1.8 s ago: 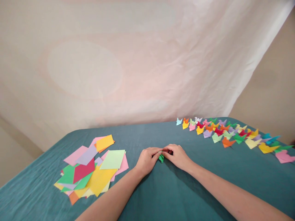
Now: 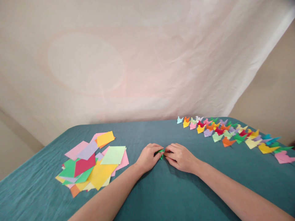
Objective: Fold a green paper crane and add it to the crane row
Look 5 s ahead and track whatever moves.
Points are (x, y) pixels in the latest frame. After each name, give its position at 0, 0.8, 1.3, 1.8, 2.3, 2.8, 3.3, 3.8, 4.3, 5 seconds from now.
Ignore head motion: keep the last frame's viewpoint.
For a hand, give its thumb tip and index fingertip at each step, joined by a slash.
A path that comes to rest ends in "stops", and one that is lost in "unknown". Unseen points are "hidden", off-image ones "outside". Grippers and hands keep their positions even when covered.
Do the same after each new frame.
left hand: (163, 153)/(166, 151) (161, 154)/(166, 150) (161, 154)/(166, 151) (160, 151)/(166, 149) (158, 153)/(167, 150) (160, 157)/(167, 151) stops
right hand: (167, 158)/(164, 157) (168, 157)/(164, 157) (168, 157)/(164, 157) (167, 156)/(163, 156) (167, 155)/(165, 156) (166, 158)/(166, 158) (169, 167)/(162, 161) (175, 154)/(163, 152) (174, 156)/(164, 154) (170, 159)/(163, 160)

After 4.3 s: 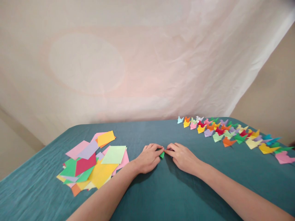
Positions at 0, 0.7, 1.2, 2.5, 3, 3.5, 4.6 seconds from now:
left hand: (159, 157)/(167, 152) (160, 158)/(167, 153) (160, 158)/(167, 153) (158, 156)/(165, 146) (158, 157)/(165, 146) (155, 152)/(162, 146) (159, 150)/(162, 151)
right hand: (175, 156)/(165, 154) (171, 158)/(164, 160) (173, 157)/(161, 161) (169, 154)/(164, 152) (164, 153)/(161, 151) (163, 150)/(161, 150) (163, 149)/(164, 154)

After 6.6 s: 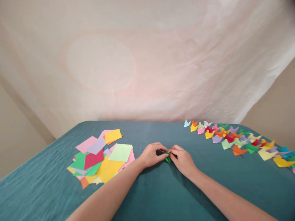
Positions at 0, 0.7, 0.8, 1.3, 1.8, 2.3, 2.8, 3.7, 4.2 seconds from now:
left hand: (167, 155)/(169, 153) (163, 150)/(167, 149) (163, 151)/(167, 148) (162, 152)/(168, 149) (165, 151)/(168, 150) stops

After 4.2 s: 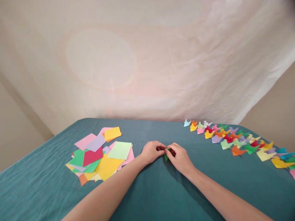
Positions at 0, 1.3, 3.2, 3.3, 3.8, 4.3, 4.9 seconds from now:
left hand: (165, 151)/(167, 149) (164, 152)/(165, 153) outside (168, 176)/(169, 177) (163, 152)/(161, 153) stops

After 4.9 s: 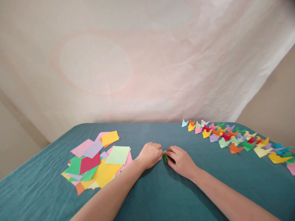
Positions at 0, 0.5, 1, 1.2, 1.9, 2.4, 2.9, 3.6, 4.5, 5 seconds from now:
left hand: (162, 155)/(159, 157) (159, 155)/(164, 155) (156, 154)/(164, 153) (157, 155)/(164, 155) (157, 155)/(165, 154) (157, 155)/(165, 155) (158, 156)/(165, 155) (158, 156)/(165, 154) (163, 159)/(165, 156) (162, 170)/(168, 164)
right hand: (168, 157)/(165, 157) (171, 159)/(164, 157) (171, 157)/(162, 157) (171, 157)/(161, 156) (173, 160)/(163, 157) (176, 161)/(163, 158) (175, 161)/(163, 158) (181, 170)/(164, 163) (186, 174)/(164, 167) (183, 174)/(164, 167)

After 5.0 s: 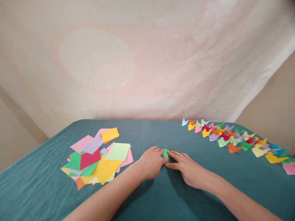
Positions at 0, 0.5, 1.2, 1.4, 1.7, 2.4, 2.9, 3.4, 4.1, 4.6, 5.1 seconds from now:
left hand: (162, 166)/(168, 161) (155, 156)/(166, 160) (160, 157)/(164, 156) (163, 158)/(166, 155) (162, 158)/(166, 155) (166, 160)/(168, 158) (163, 163)/(166, 163) (163, 165)/(167, 164) (162, 164)/(166, 164) (158, 157)/(166, 157) (161, 160)/(169, 156)
right hand: (182, 171)/(164, 164) (182, 171)/(164, 166) (183, 157)/(172, 153) (182, 158)/(170, 154) (181, 159)/(168, 153) (175, 159)/(167, 154) (175, 159)/(167, 155) (175, 161)/(166, 157) stops

